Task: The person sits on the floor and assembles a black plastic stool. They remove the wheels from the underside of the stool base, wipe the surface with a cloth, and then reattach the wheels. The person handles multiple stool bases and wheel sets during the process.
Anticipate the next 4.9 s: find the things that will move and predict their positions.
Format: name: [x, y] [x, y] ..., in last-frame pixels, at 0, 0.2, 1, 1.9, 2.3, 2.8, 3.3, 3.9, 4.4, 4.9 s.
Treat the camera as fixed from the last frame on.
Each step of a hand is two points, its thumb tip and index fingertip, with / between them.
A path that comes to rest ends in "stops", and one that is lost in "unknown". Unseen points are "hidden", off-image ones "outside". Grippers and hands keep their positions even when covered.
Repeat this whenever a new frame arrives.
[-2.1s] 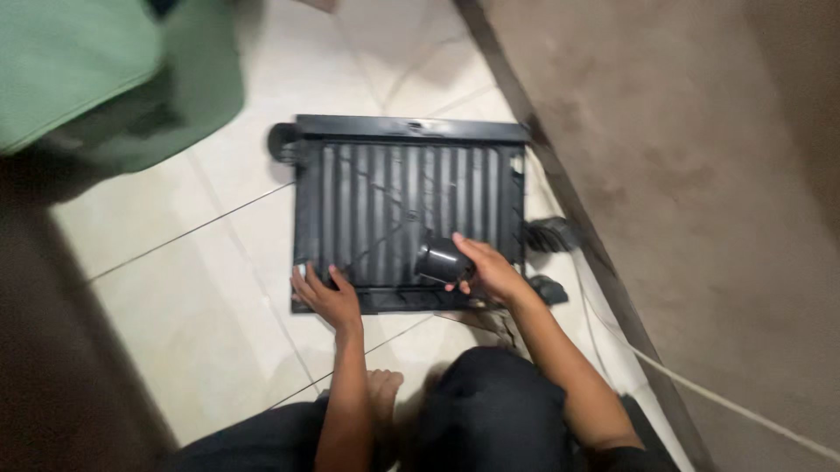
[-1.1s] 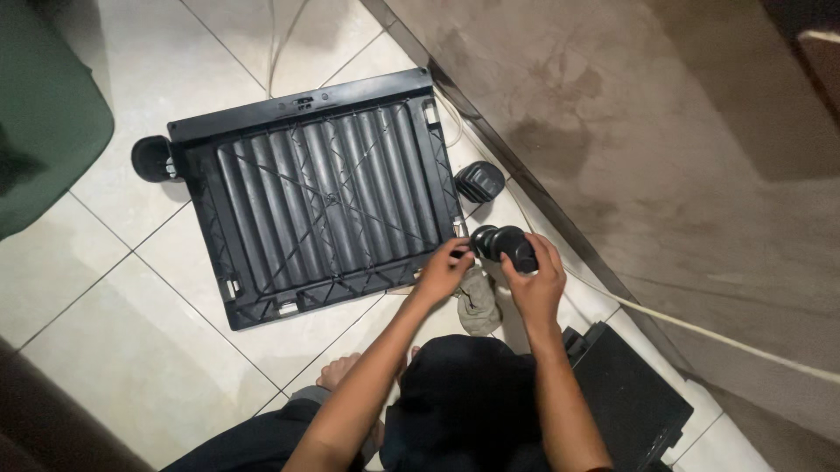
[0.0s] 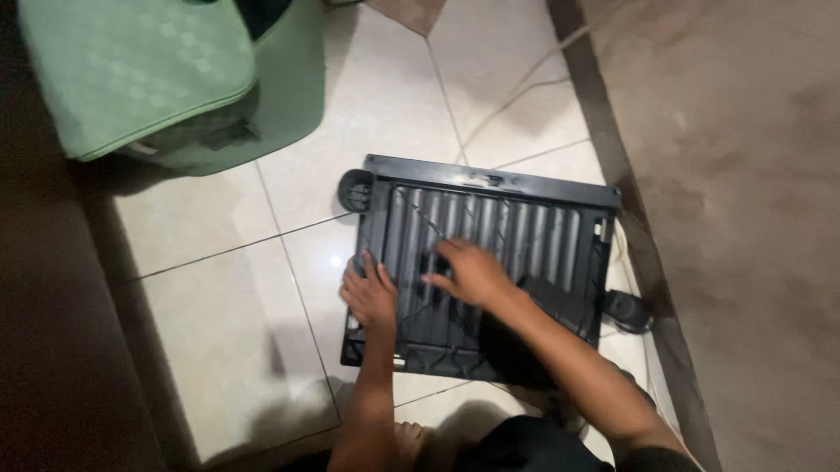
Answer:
black plastic stool foot: [637, 397] [629, 389] [629, 389] outside [687, 448] [655, 435] [686, 447] [676, 430] [683, 446] [683, 446]
black plastic stool foot: [356, 191] [357, 192] [433, 226] [513, 347] [499, 356] [523, 348] [515, 349] [526, 359] [515, 352] [525, 336]
black plastic stool foot: [627, 311] [627, 311] [627, 311] [627, 311] [627, 311] [627, 311] [627, 311] [627, 311] [609, 303] [627, 403]
left hand: [379, 266]/[363, 253] [382, 269]/[372, 249] [386, 280]/[378, 254] [518, 351]/[502, 306] [487, 376]/[486, 329] [525, 370]/[518, 323] [526, 369]/[516, 326] [539, 381]/[525, 335] [526, 360]/[507, 326] [524, 334]/[512, 311]
right hand: [427, 281]/[438, 249] [355, 228]/[370, 167] [411, 262]/[440, 202] [708, 456]/[721, 463] [696, 422]/[714, 419] [649, 410]/[654, 413] [702, 428]/[678, 433] [640, 399]/[657, 395] [609, 316]/[627, 285] [617, 416]/[629, 376]

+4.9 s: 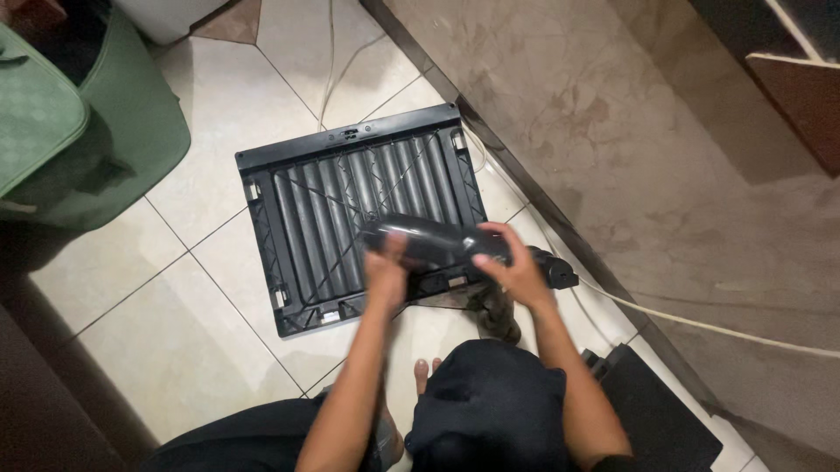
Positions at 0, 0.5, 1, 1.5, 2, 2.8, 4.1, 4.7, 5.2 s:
black plastic stool foot: [404, 239] [423, 246] [422, 261] [419, 255] [427, 249] [490, 237] [516, 195] stops
black plastic stool foot: [480, 246] [461, 259] [497, 297] [502, 270] [476, 267] [488, 246] [503, 202] stops
gray wiping cloth: [493, 313] [493, 313] [493, 313] [493, 313] [493, 313] [493, 313] [493, 313] [458, 235] [401, 245]
left hand: [397, 235]/[391, 226] [445, 250]/[415, 237] [440, 262]/[409, 248] [406, 248]/[412, 246] [431, 246]/[442, 242] [497, 263]/[474, 222] [436, 303]/[420, 276] [404, 312]/[396, 288] [408, 315]/[395, 290]
right hand: [477, 261]/[482, 229] [450, 289]/[466, 239] [476, 312]/[505, 274] [516, 285]/[520, 284] [487, 276]/[478, 280] [474, 248]/[504, 222] [485, 257]/[507, 236] [465, 260]/[469, 245] [444, 287]/[420, 263]

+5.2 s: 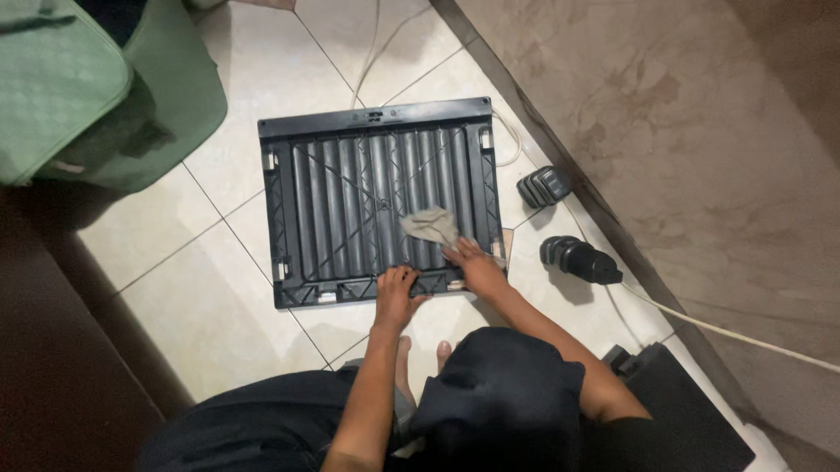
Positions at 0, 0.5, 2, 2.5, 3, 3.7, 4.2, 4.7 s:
black ribbed plastic base panel: [383, 203] [364, 191] [346, 187] [341, 182] [337, 178] [358, 183] [363, 185] [354, 174]
gray wiping cloth: [430, 227] [514, 284] [437, 225] [403, 155] [416, 150] [369, 287] [368, 143] [278, 38]
left hand: [430, 299]/[419, 272] [405, 291]/[397, 257] [354, 254]/[327, 246] [358, 258]/[339, 246] [358, 257]/[341, 247] [304, 246]/[316, 256] [323, 252]/[302, 251] [328, 243]/[302, 253]
right hand: [468, 274]/[446, 248] [512, 289]/[521, 253] [484, 191]/[485, 190] [410, 211]/[415, 168] [446, 202]/[438, 172] [406, 318]/[384, 288] [393, 173]/[402, 132] [334, 83]/[343, 46]

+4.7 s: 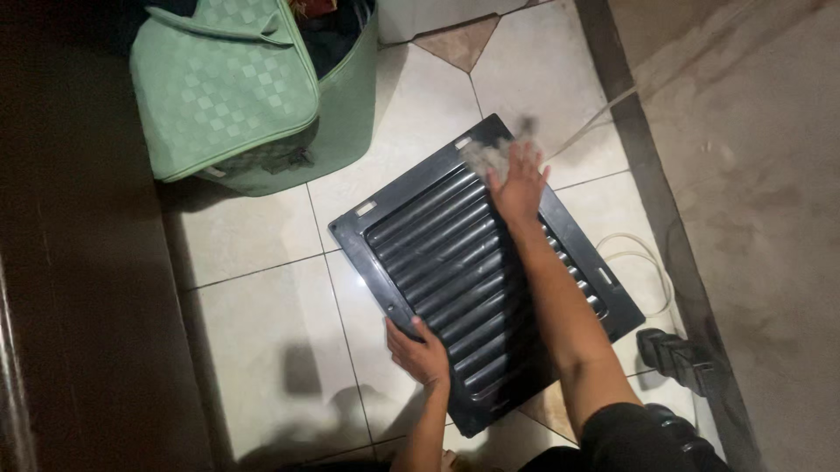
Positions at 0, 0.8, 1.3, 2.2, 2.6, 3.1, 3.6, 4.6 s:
black ribbed plastic base panel: [483, 273] [473, 273] [475, 273] hidden hidden outside outside outside
gray wiping cloth: [499, 153] [544, 405] [561, 445] hidden hidden hidden outside outside
left hand: [418, 317]/[387, 316] [419, 316]/[393, 330] [394, 319]/[404, 347] unknown
right hand: [487, 163]/[513, 134] [547, 373]/[538, 375] [550, 408]/[550, 367] unknown

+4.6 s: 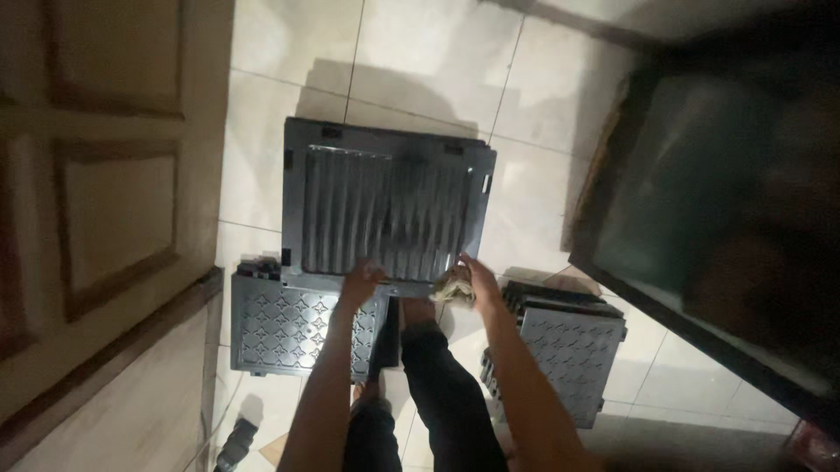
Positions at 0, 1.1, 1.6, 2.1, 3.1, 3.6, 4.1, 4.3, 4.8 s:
gray wiping cloth: [453, 287] outside outside outside outside outside outside outside outside
left hand: [385, 265]/[373, 247] outside outside outside outside outside outside outside outside
right hand: [464, 250]/[453, 259] outside outside outside outside outside outside outside outside

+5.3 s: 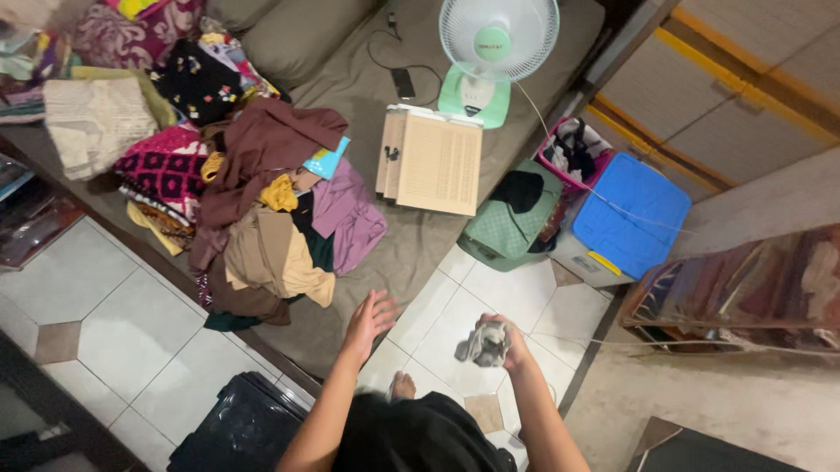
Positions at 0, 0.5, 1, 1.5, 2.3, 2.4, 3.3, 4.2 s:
gray wiping cloth: [484, 345] [499, 261] [495, 202] [484, 197] [478, 193] [481, 200] [538, 368] outside
stack of beige plastic panels: [432, 160] [432, 160] [438, 155] [435, 157] [429, 151] [428, 146] [458, 151] hidden
left hand: [370, 294]/[385, 293] [382, 234]/[384, 238] [405, 176]/[397, 186] [409, 189]/[401, 204] [398, 194]/[373, 204] [397, 192]/[370, 185] [540, 308]/[542, 294] [550, 445]/[556, 438]
right hand: [490, 316]/[488, 326] [499, 234]/[490, 234] [485, 173]/[483, 180] [468, 171]/[477, 180] [470, 172]/[467, 176] [475, 177]/[473, 183] [556, 357]/[551, 356] outside

